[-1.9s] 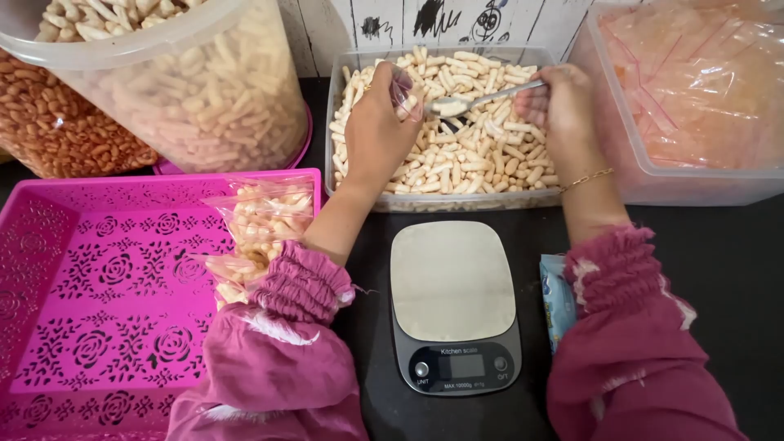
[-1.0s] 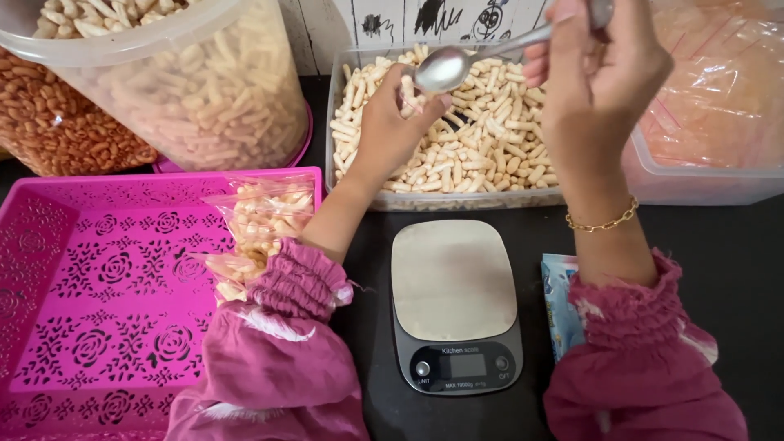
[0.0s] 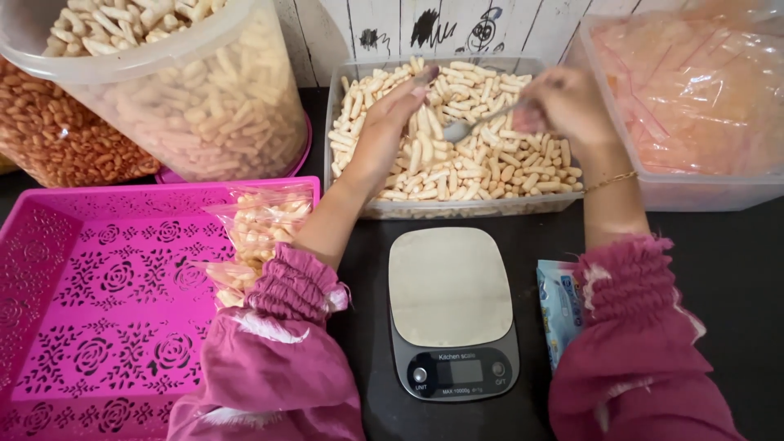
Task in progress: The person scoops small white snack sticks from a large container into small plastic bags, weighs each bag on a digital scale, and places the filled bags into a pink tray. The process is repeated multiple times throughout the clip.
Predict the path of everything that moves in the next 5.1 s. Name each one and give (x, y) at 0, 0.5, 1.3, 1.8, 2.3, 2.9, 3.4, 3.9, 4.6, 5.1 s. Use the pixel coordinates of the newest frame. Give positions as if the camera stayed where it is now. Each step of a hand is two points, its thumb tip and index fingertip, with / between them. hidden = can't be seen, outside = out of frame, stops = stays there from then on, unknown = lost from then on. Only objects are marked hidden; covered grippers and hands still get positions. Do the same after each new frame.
metal spoon: (495, 114) (490, 124) (483, 140) stops
small clear zip bag: (424, 126) (429, 134) (455, 293) (457, 301) (459, 303) (429, 296) (388, 280) (129, 366) (200, 354) (205, 327)
left hand: (422, 89)/(433, 67) (440, 100)/(436, 60) (405, 231)/(403, 214) (398, 233)/(401, 221) (415, 255)/(409, 231) (428, 264)/(428, 239) (322, 214)/(324, 157) (150, 365)/(169, 336) (206, 325)/(218, 311) (173, 292)/(197, 254)
right hand: (531, 85)/(520, 100) (439, 107)/(434, 104) (464, 266)/(467, 255) (487, 261)/(484, 249) (452, 268)/(453, 257) (457, 258)/(457, 252) (420, 245)/(420, 237) (177, 329)/(173, 320) (211, 377)/(194, 339) (226, 339)/(217, 312)

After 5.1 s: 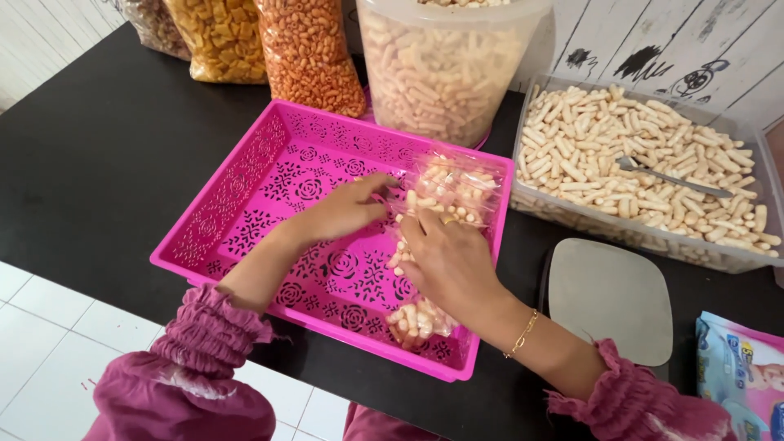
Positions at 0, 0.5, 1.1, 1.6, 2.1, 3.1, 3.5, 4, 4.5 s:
small clear zip bag: (403, 247) (427, 261) hidden hidden hidden hidden hidden hidden hidden
small clear zip bag: hidden hidden hidden hidden hidden (723, 83) (660, 140) (673, 134) (677, 144)
left hand: (389, 209)/(409, 188) (367, 184)/(394, 166) outside outside outside (701, 83)/(707, 101) (665, 122)/(667, 134) (671, 117)/(662, 124) (686, 157)/(691, 112)
right hand: (406, 266)/(415, 239) (453, 266)/(466, 225) outside outside outside (704, 107)/(701, 108) (661, 145)/(657, 145) (689, 132)/(676, 126) (689, 141)/(669, 131)

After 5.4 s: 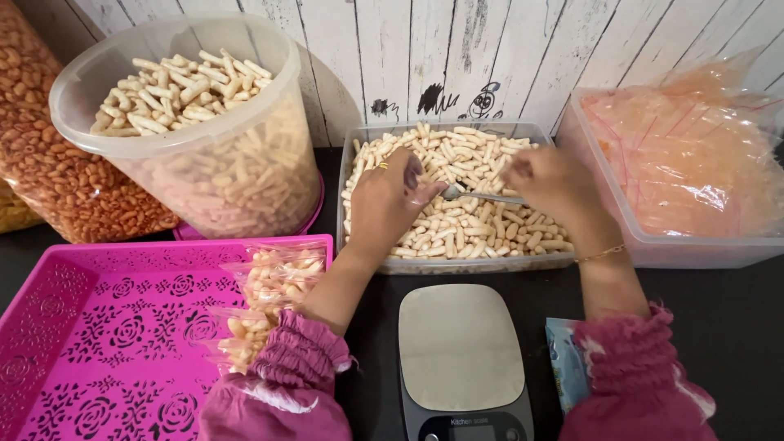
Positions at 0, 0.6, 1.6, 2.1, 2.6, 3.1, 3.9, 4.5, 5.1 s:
metal spoon: (485, 196) (521, 149) (491, 172) (488, 149) (458, 143) (481, 172) (501, 144) (452, 154) (505, 144)
small clear zip bag: (420, 181) (419, 182) (409, 189) (406, 185) (399, 179) (400, 178) (402, 180) (403, 183) (401, 175)
left hand: (440, 191)/(414, 177) (436, 190)/(414, 178) (424, 192)/(399, 183) (416, 194)/(398, 182) (418, 179)/(394, 170) (417, 183)/(399, 176) (410, 186)/(397, 177) (422, 179)/(397, 167) (426, 178)/(404, 171)
right hand: (502, 178)/(508, 185) (537, 122)/(535, 133) (518, 151)/(509, 157) (527, 128)/(517, 135) (507, 127)/(492, 130) (505, 154)/(497, 160) (545, 121)/(536, 128) (491, 143)/(479, 143) (531, 126)/(525, 135)

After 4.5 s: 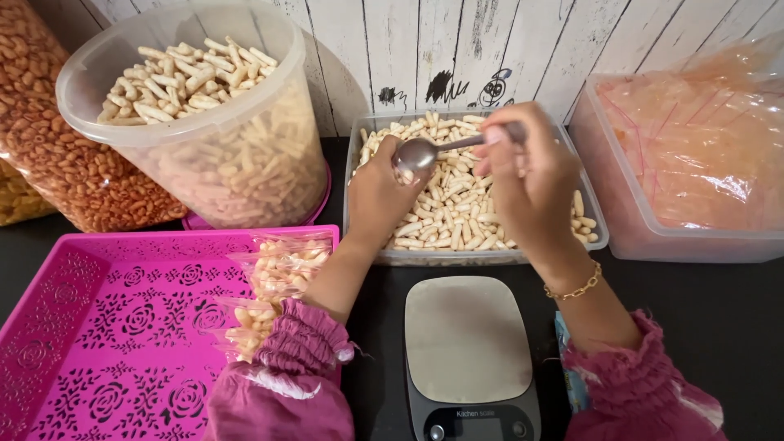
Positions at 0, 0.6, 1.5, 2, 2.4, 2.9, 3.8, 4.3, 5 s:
metal spoon: (459, 143) (517, 134) (520, 133) (461, 139) (473, 132) (461, 148) (526, 105) (484, 188) (478, 188)
small clear zip bag: (409, 174) (408, 165) (408, 170) (404, 169) (407, 168) (414, 178) (422, 177) (425, 192) (455, 177)
left hand: (429, 170)/(404, 157) (433, 169)/(410, 162) (421, 175)/(407, 166) (429, 172)/(403, 156) (435, 167)/(412, 148) (444, 176)/(424, 165) (421, 161)/(434, 141) (426, 165)/(424, 126) (399, 139)/(418, 155)
right hand: (500, 133)/(488, 132) (543, 115)/(536, 125) (568, 110)/(560, 117) (499, 122)/(488, 127) (523, 115)/(511, 119) (494, 127)/(483, 135) (593, 82)/(577, 87) (509, 188)/(510, 190) (469, 166)/(468, 151)

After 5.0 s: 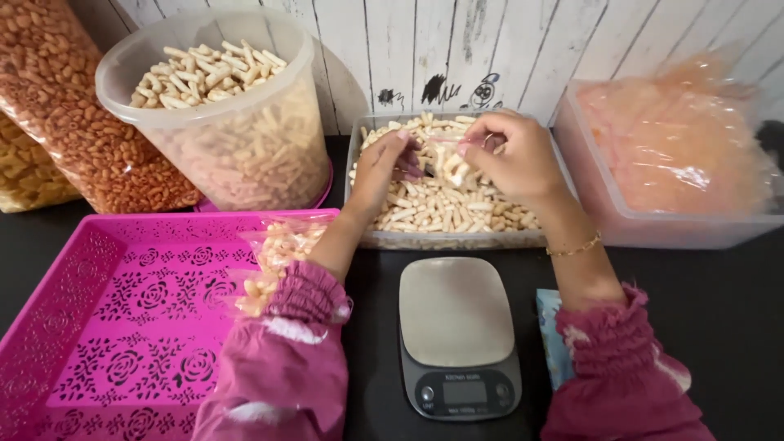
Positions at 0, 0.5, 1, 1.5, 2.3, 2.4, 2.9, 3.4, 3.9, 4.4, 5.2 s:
small clear zip bag: (452, 162) (455, 321) (459, 320) (459, 320) (445, 294) (440, 296) (395, 286) (211, 387) (240, 370) (235, 379) (248, 369)
left hand: (403, 131)/(420, 146) (435, 229)/(428, 218) (431, 275)/(426, 260) (430, 276)/(425, 264) (433, 290)/(434, 270) (432, 285)/(434, 273) (361, 245)/(362, 219) (184, 276)/(192, 273) (204, 292)/(210, 293) (206, 292)/(214, 293) (224, 362)/(228, 321)
right hand: (464, 153)/(464, 140) (470, 293)/(466, 295) (476, 281)/(477, 268) (484, 272)/(481, 274) (463, 278)/(459, 275) (460, 278)/(456, 275) (410, 263)/(412, 257) (221, 377)/(218, 370) (246, 385)/(242, 369) (237, 380)/(230, 360) (306, 388)/(293, 385)

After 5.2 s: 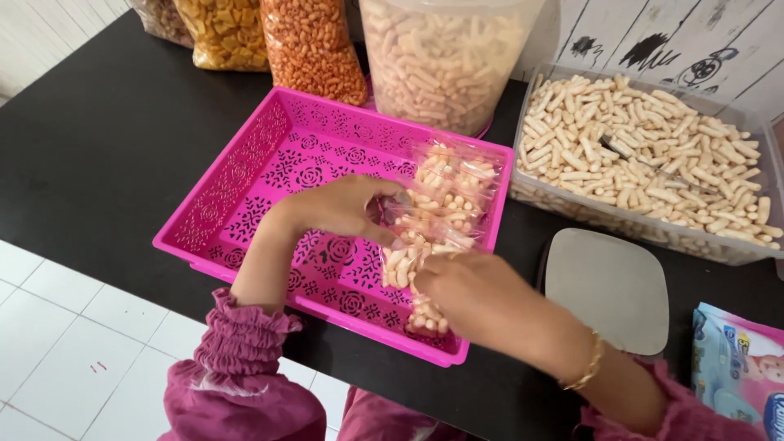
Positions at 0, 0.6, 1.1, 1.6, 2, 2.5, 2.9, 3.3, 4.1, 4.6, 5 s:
small clear zip bag: (403, 262) (444, 267) hidden hidden hidden hidden hidden hidden hidden hidden hidden
small clear zip bag: hidden hidden hidden outside outside (695, 95) (668, 119) (667, 121) (673, 122) (669, 130) (659, 123)
left hand: (403, 245)/(402, 213) (492, 112)/(483, 147) outside outside outside (704, 103)/(699, 93) (676, 132)/(685, 118) (671, 111)/(671, 106) (677, 130)/(702, 83) (655, 154)/(669, 116) (671, 139)/(662, 116)
right hand: (444, 298)/(433, 292) (656, 280)/(651, 256) outside outside outside (718, 91)/(730, 86) (682, 112)/(685, 109) (659, 135)/(681, 105) (702, 118)/(676, 113) (685, 134)/(665, 144) (719, 122)/(716, 123)

